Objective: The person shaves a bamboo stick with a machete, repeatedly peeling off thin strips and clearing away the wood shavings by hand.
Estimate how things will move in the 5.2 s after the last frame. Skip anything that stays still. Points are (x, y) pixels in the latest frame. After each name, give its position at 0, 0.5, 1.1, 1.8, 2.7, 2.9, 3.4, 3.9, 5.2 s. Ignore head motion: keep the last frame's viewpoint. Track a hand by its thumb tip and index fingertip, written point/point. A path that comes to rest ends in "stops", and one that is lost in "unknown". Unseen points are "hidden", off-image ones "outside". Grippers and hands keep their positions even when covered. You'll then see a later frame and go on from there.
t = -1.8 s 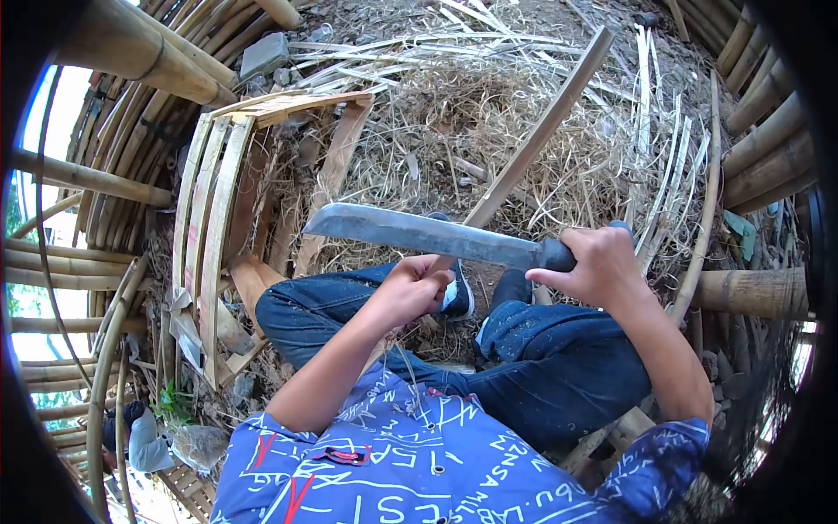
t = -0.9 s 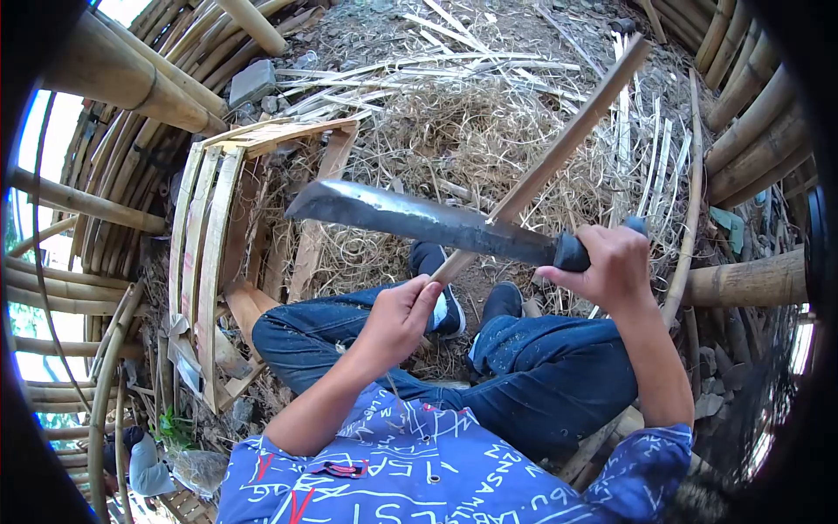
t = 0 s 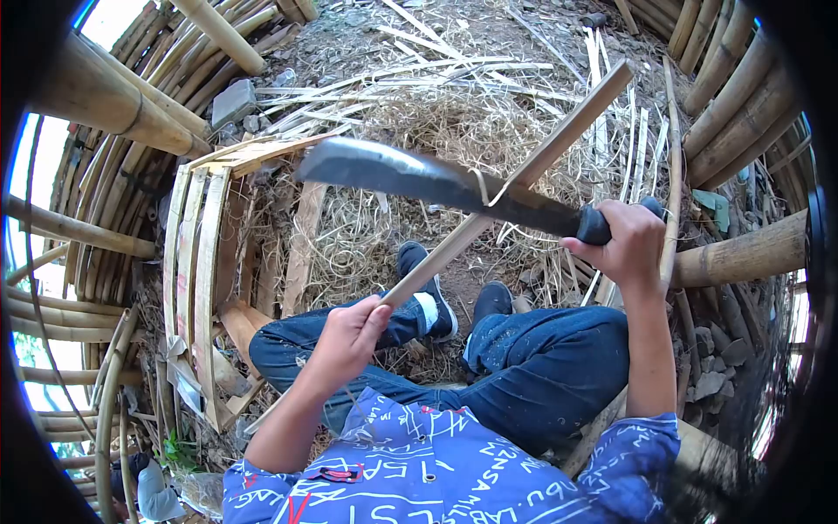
machete with dark handle: (478, 193) (442, 218) (480, 212) (441, 231) (435, 234) (508, 130) (464, 166) (533, 103) (470, 191)
flat bamboo stick: (469, 232) (464, 224) (466, 248) (473, 235) (463, 200) (439, 217) (458, 226) (445, 235) (434, 231)
left hand: (385, 303)/(381, 318) (401, 303)/(401, 320) (378, 317)/(372, 336) (414, 295)/(409, 311) (413, 281)/(409, 308) (375, 298)/(371, 322) (387, 299)/(385, 321) (380, 303)/(373, 330) (370, 313)/(372, 323)
right hand: (558, 237)/(605, 223) (520, 247)/(566, 227) (557, 245)/(601, 224) (509, 263)/(557, 241) (504, 268)/(554, 240) (572, 195)/(609, 199) (546, 236)/(578, 233) (588, 182)/(620, 200) (539, 234)/(581, 222)

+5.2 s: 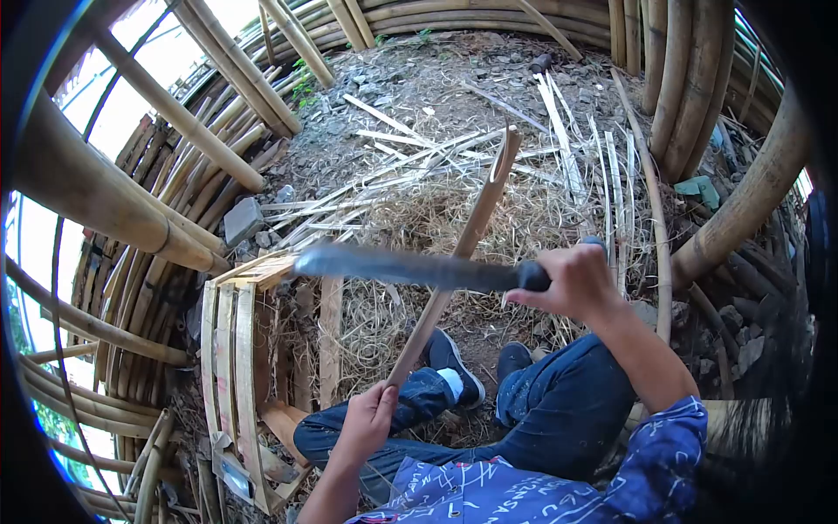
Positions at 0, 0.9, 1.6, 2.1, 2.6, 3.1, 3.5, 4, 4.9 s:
machete with dark handle: (448, 272) (525, 177) (433, 263) (466, 246) (530, 170) (589, 140) (421, 244) (601, 139) (600, 136)
flat bamboo stick: (432, 310) (403, 297) (466, 287) (468, 296) (445, 300) (427, 282) (467, 282) (475, 296) (484, 314)
left hand: (393, 386)/(396, 395) (369, 375)/(375, 394) (456, 313)/(459, 340) (457, 336)/(460, 360) (416, 373)/(420, 395) (412, 360)/(417, 385) (436, 370)/(432, 401) (423, 405)/(413, 435) (437, 398)/(425, 426)
right hand: (509, 291)/(547, 269) (564, 224)/(586, 248) (516, 302)/(541, 282) (534, 276)/(564, 259) (570, 232)/(586, 241) (599, 193)/(588, 237) (526, 296)/(550, 268) (607, 201)/(601, 229) (553, 226)/(555, 208)

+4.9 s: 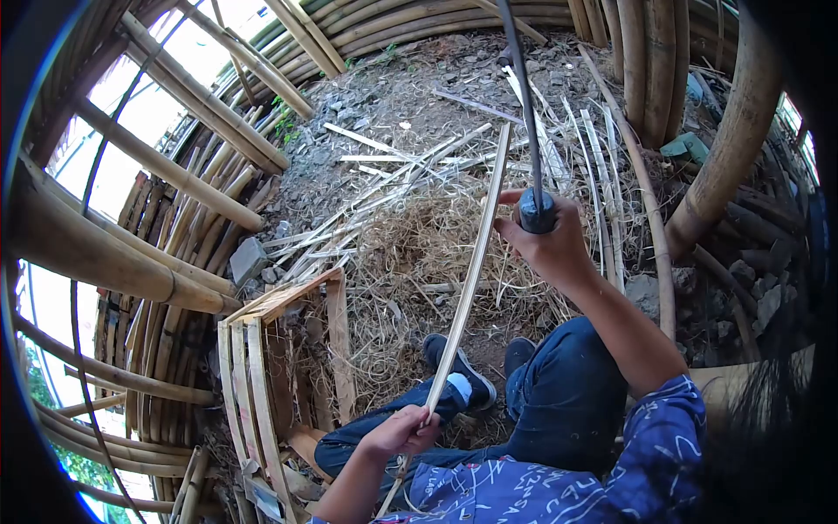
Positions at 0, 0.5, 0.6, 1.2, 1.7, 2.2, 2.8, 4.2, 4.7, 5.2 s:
machete with dark handle: (530, 121) (458, 131) (450, 130) (415, 180) (388, 207) (418, 154) (397, 298) (452, 209) (436, 200) (440, 153)
flat bamboo stick: (461, 317) (384, 317) (375, 317) (392, 311) (417, 315) (418, 319) (406, 319) (388, 360) (393, 362) (396, 343)
left hand: (424, 403)/(417, 430) (383, 380)/(387, 409) (374, 378)/(379, 407) (383, 378)/(389, 407) (394, 394)/(390, 427) (403, 389)/(402, 418) (393, 381)/(402, 408) (360, 426)/(365, 449) (366, 430)/(372, 451) (372, 413)/(377, 435)
right hand: (499, 221)/(499, 203) (494, 246)/(505, 247) (489, 250)/(500, 250) (493, 259)/(504, 257) (466, 264)/(498, 251) (492, 238)/(526, 231) (463, 305)/(497, 271) (512, 239)/(548, 224) (494, 240)/(528, 230) (509, 231)/(541, 232)

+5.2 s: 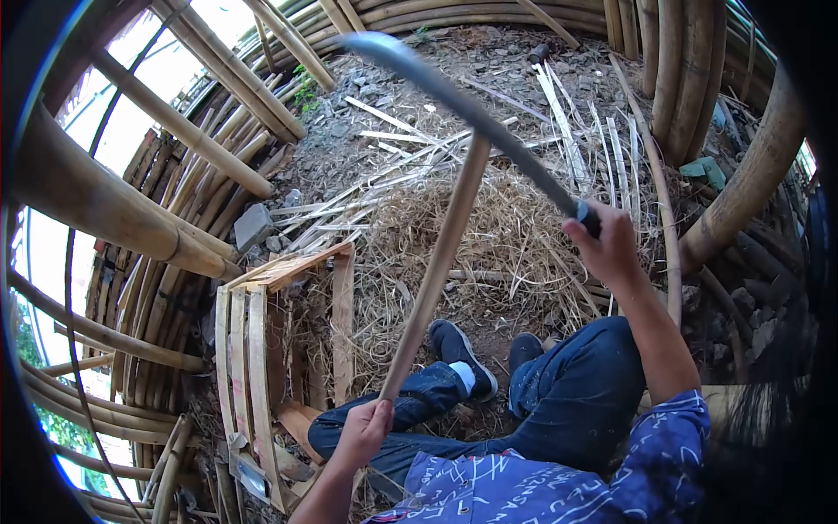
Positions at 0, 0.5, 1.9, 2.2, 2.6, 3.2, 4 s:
machete with dark handle: (495, 134) (496, 167) (571, 139) (553, 157) (521, 208) (452, 269) (449, 285)
flat bamboo stick: (416, 325) (423, 335) (429, 317) (423, 298) (408, 278) (427, 278) (421, 283)
left hand: (384, 396)/(387, 420) (391, 405)/(392, 428) (398, 388)/(401, 409) (399, 382)/(402, 405) (416, 364)/(414, 375) (442, 286)/(438, 278) (438, 295)/(440, 296)
right hand: (559, 221)/(582, 227) (558, 223)/(587, 223) (601, 190)/(589, 224) (588, 187)/(577, 240) (546, 225)/(561, 266) (488, 275)/(508, 323) (486, 286)/(509, 332)

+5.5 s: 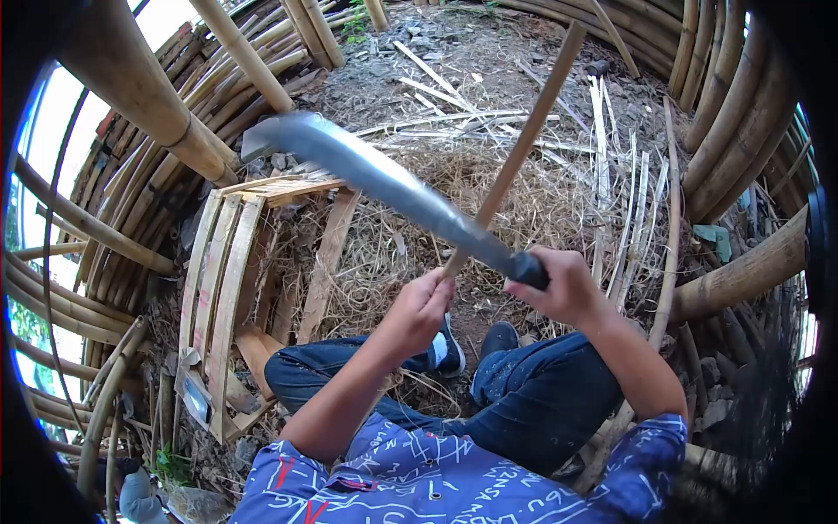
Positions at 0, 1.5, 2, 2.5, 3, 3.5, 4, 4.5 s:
machete with dark handle: (422, 207) (501, 173) (519, 180) (528, 180) (508, 183) (607, 149) (467, 252) (474, 243)
flat bamboo stick: (465, 249) (430, 291) (420, 306) (415, 321) (420, 303) (436, 285) (456, 280) (457, 273)
left hand: (453, 275)/(453, 293) (386, 350)/(384, 368) (362, 369)/(358, 385) (364, 372)/(359, 386) (366, 369)/(360, 382) (382, 351)/(377, 371) (424, 319)/(420, 326) (423, 312)/(416, 318)
right hand: (502, 286)/(529, 272) (548, 242)/(568, 241) (566, 243)/(591, 245) (568, 239)/(591, 243) (558, 246)/(582, 245) (612, 219)/(609, 242) (524, 292)/(550, 278) (538, 282)/(568, 270)

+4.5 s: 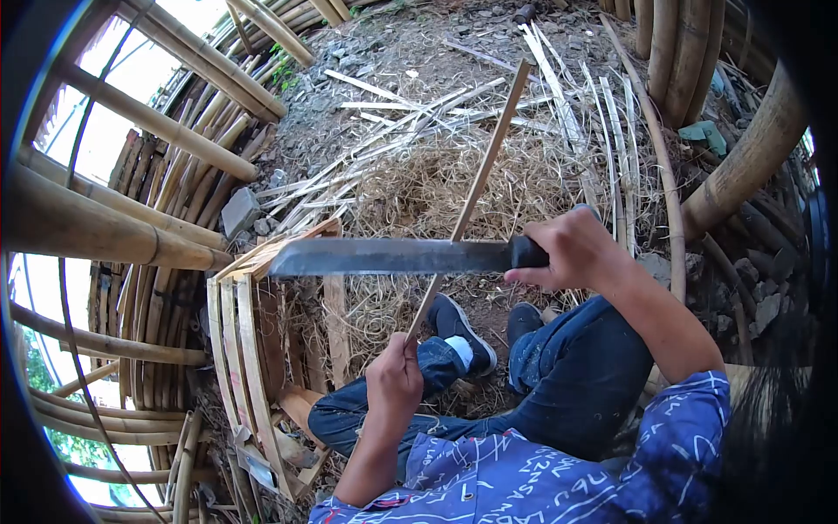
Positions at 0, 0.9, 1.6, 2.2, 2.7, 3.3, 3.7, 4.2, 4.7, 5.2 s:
machete with dark handle: (432, 257) (462, 174) (584, 116) (404, 268) (425, 295) (424, 290) (454, 205) (432, 285) (458, 227) (459, 223)
flat bamboo stick: (432, 288) (417, 315) (373, 332) (422, 280) (441, 281) (442, 284) (421, 312) (438, 314) (434, 324) (433, 334)
left hand: (411, 337)/(408, 344) (395, 368)/(393, 374) (361, 388)/(362, 395) (426, 332)/(421, 337) (438, 326)/(436, 327) (436, 332)/(433, 337) (414, 354)/(414, 358) (428, 361)/(427, 365) (419, 379)/(419, 381) (409, 392)/(407, 392)
right hand: (510, 273)/(543, 245) (531, 229)/(563, 214) (605, 160)/(614, 195) (493, 294)/(515, 266) (495, 310)/(526, 275) (505, 298)/(534, 261) (534, 240)/(563, 221) (506, 291)/(535, 255) (526, 255)/(562, 231) (526, 245)/(564, 223)

